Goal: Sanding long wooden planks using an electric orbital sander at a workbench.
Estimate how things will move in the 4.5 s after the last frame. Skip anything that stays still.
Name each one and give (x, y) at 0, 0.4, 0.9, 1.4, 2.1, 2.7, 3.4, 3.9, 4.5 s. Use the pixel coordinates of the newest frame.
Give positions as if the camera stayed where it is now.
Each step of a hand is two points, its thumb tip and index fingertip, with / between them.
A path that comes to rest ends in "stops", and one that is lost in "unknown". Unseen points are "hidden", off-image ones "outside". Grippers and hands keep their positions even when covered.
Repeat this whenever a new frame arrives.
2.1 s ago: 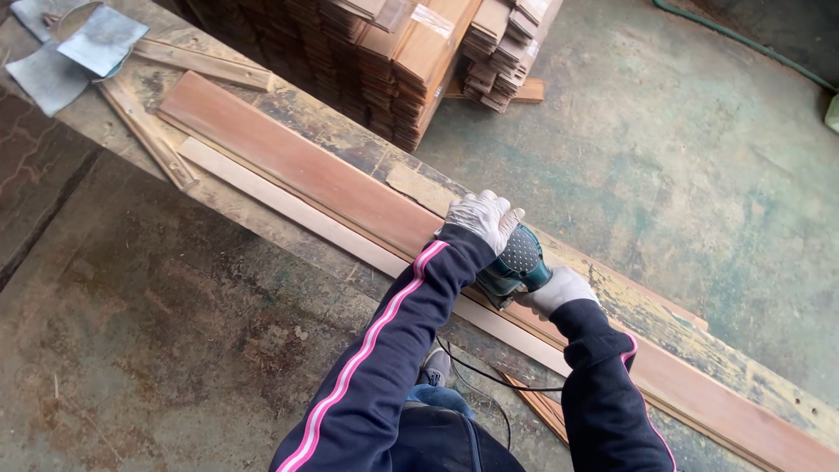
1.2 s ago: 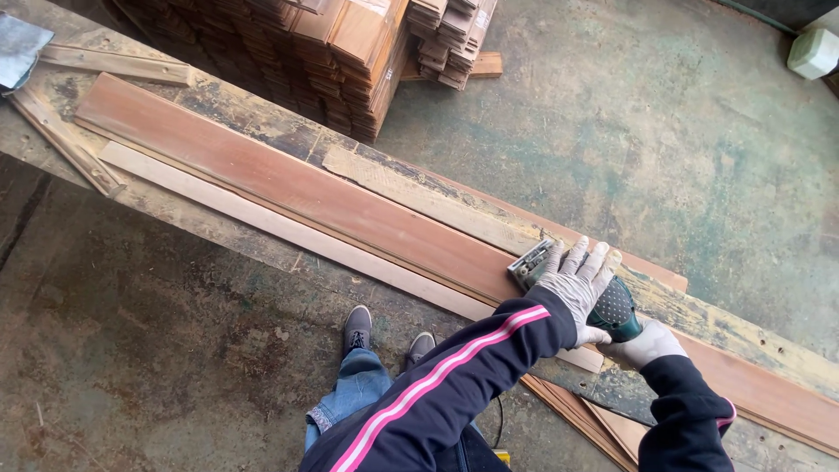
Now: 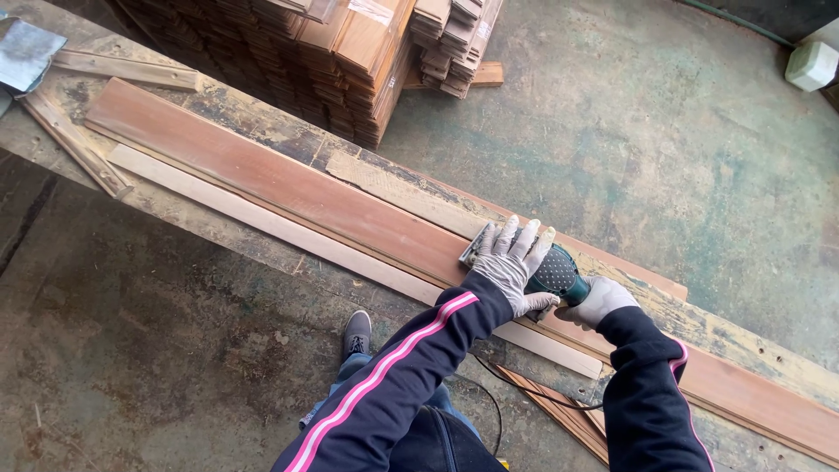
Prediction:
teal electric orbital sander: (545, 274) (511, 276) (466, 262) (430, 244) (441, 246) (505, 264) (583, 286) (576, 297) (506, 275)
left hand: (554, 304)/(548, 229) (522, 309)/(507, 233) (468, 226)/(450, 225) (430, 191)/(422, 202) (441, 189)/(419, 204) (505, 209)/(487, 224) (590, 241)/(562, 252) (587, 252)/(561, 260) (513, 222)/(498, 230)
right hand: (557, 314)/(573, 310) (527, 318)/(543, 311) (483, 299)/(491, 285) (443, 282)/(460, 275) (453, 282)/(473, 277) (519, 300)/(533, 294) (590, 325)/(603, 317) (588, 336)/(599, 329) (515, 315)/(531, 306)

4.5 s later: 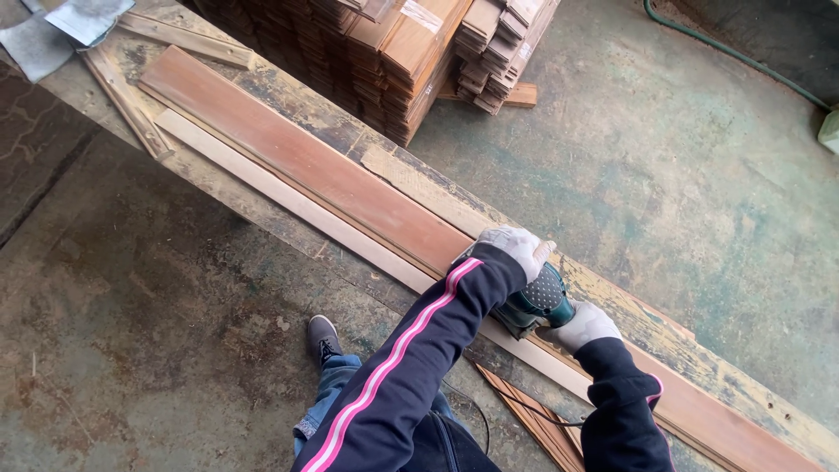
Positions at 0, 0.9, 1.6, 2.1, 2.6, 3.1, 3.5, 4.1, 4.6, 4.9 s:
teal electric orbital sander: (536, 294) (465, 251) (430, 229) (413, 217) (403, 202) (389, 189) (374, 185) (324, 154) (302, 152) (293, 148)
left hand: (554, 243)/(535, 248) (475, 195)/(460, 211) (433, 169)/(423, 185) (416, 154)/(410, 172) (409, 138)/(402, 156) (397, 129)/(390, 148) (391, 134)/(379, 150) (348, 105)/(342, 125) (326, 106)/(321, 125) (316, 102)/(313, 119)
right hand: (539, 334)/(555, 328) (467, 292)/(487, 290) (430, 269)/(454, 270) (415, 255)/(438, 258) (403, 241)/(429, 250) (382, 225)/(405, 224) (365, 219)/(391, 227) (313, 187)/(333, 196) (283, 186)/(312, 191) (275, 181)/(305, 185)

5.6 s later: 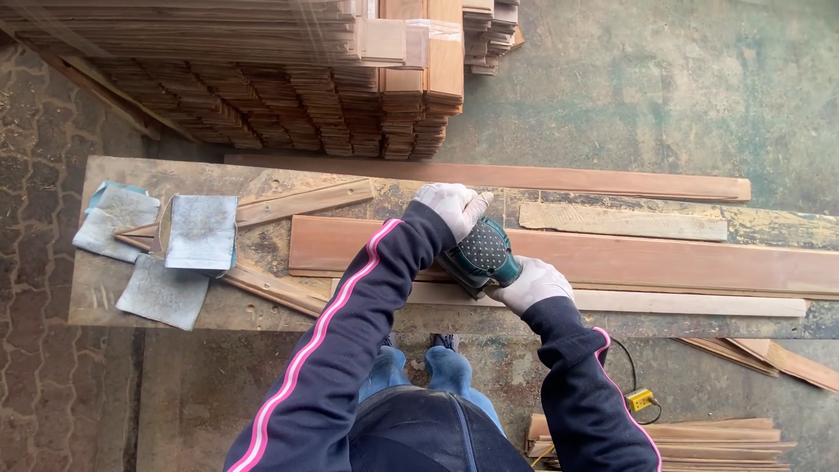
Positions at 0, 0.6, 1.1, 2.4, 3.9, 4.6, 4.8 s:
teal electric orbital sander: (480, 250) (457, 248) (436, 250) (381, 249) (386, 255) (503, 256) (530, 256)
left hand: (488, 196)/(474, 211) (466, 192)/(456, 207) (445, 192)/(432, 208) (379, 191)/(374, 206) (373, 201)/(365, 217) (509, 201)/(494, 214) (539, 203)/(522, 217)
right hand: (484, 290)/(502, 277) (463, 286)/(482, 274) (441, 288)/(467, 273) (388, 289)/(413, 270) (395, 291)/(414, 261) (511, 289)/(526, 274) (536, 292)/(550, 276)

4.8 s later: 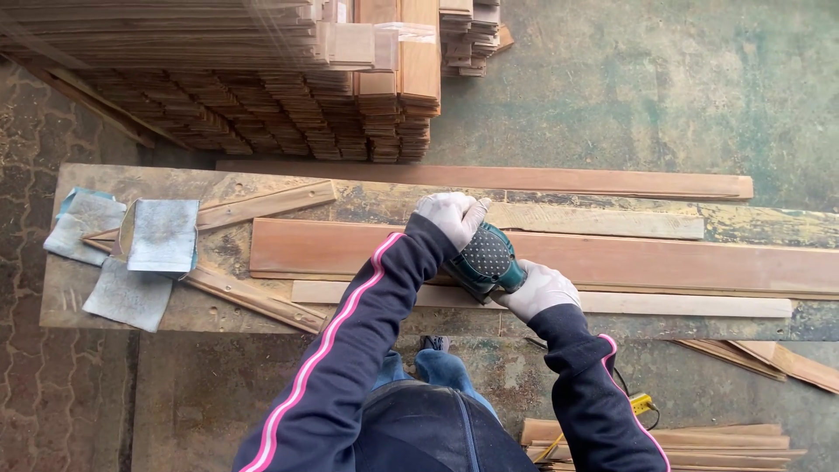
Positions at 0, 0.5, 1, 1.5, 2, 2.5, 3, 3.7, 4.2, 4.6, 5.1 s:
teal electric orbital sander: (484, 257) (530, 263) (544, 266) (527, 260) (502, 255) (463, 251) (418, 248) (364, 244) (332, 241) (307, 239) (270, 245)
left hand: (488, 204)/(475, 218) (539, 209)/(526, 222) (554, 213)/(540, 225) (533, 207)/(519, 222) (504, 200)/(493, 215) (461, 197)/(455, 209) (411, 191)/(406, 207) (350, 186)/(352, 198) (316, 180)/(318, 198) (287, 177)/(291, 195) (244, 182)/(255, 203)
right hand: (490, 293)/(508, 277) (536, 301)/(551, 286) (556, 306)/(569, 290) (540, 300)/(551, 288) (516, 296)/(531, 287) (477, 292)/(494, 283) (431, 288)/(454, 276) (377, 283)/(402, 267) (339, 277)/(372, 262) (315, 277)/(347, 259) (285, 283)/(315, 262)

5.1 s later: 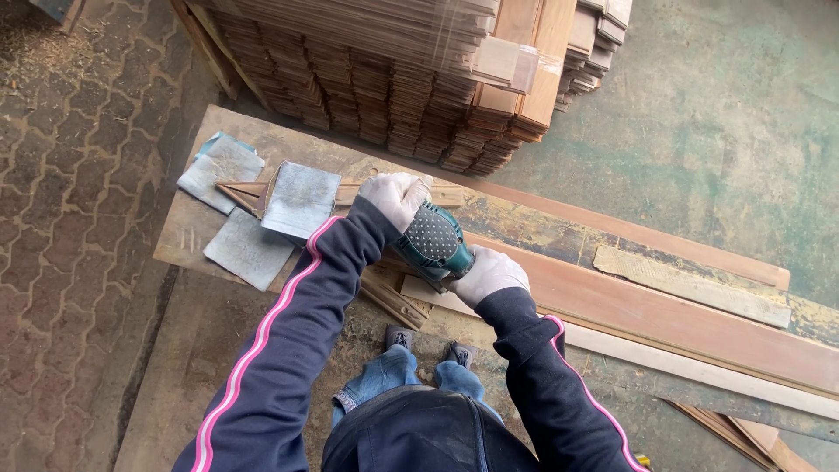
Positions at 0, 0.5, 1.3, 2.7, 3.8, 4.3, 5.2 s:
teal electric orbital sander: (430, 241) (411, 243) (418, 248) (572, 289) (578, 292) (529, 278) (452, 247)
left hand: (430, 178)/(420, 197) (402, 181)/(398, 198) (408, 190)/(407, 207) (585, 233)/(562, 246) (592, 241)/(571, 250) (541, 226)/(524, 237) (453, 189)/(446, 202)
right hand: (440, 282)/(462, 267) (421, 283)/(446, 264) (429, 286)/(451, 269) (577, 327)/(590, 315) (580, 330)/(594, 317) (533, 316)/(548, 302) (460, 288)/(482, 275)

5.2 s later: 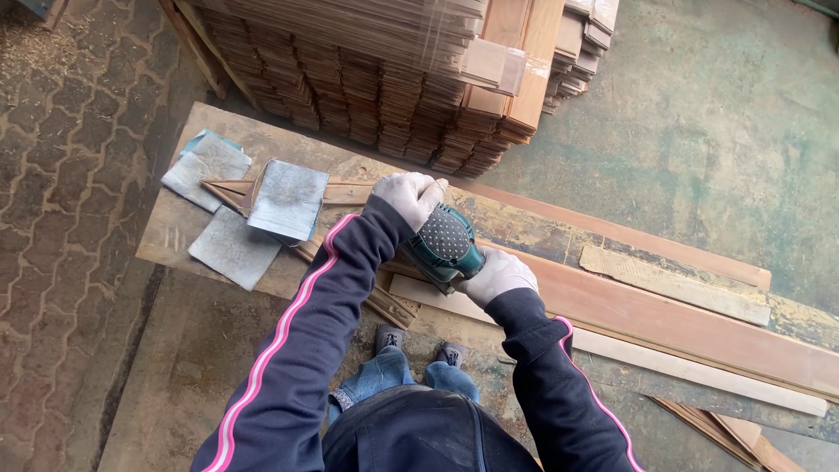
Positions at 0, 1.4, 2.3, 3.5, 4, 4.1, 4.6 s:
teal electric orbital sander: (442, 241) (387, 239) (385, 243) (487, 265) (522, 275) (527, 278) (555, 292)
left hand: (444, 183)/(437, 197) (380, 179)/(376, 194) (373, 184)/(373, 199) (490, 209)/(477, 220) (529, 222)/(510, 237) (536, 226)/(519, 239) (566, 241)/(544, 254)
right hand: (449, 282)/(471, 270) (397, 278)/(423, 267) (401, 284)/(421, 264) (495, 307)/(513, 294) (532, 316)/(546, 302) (539, 320)/(553, 306) (564, 334)/(577, 318)

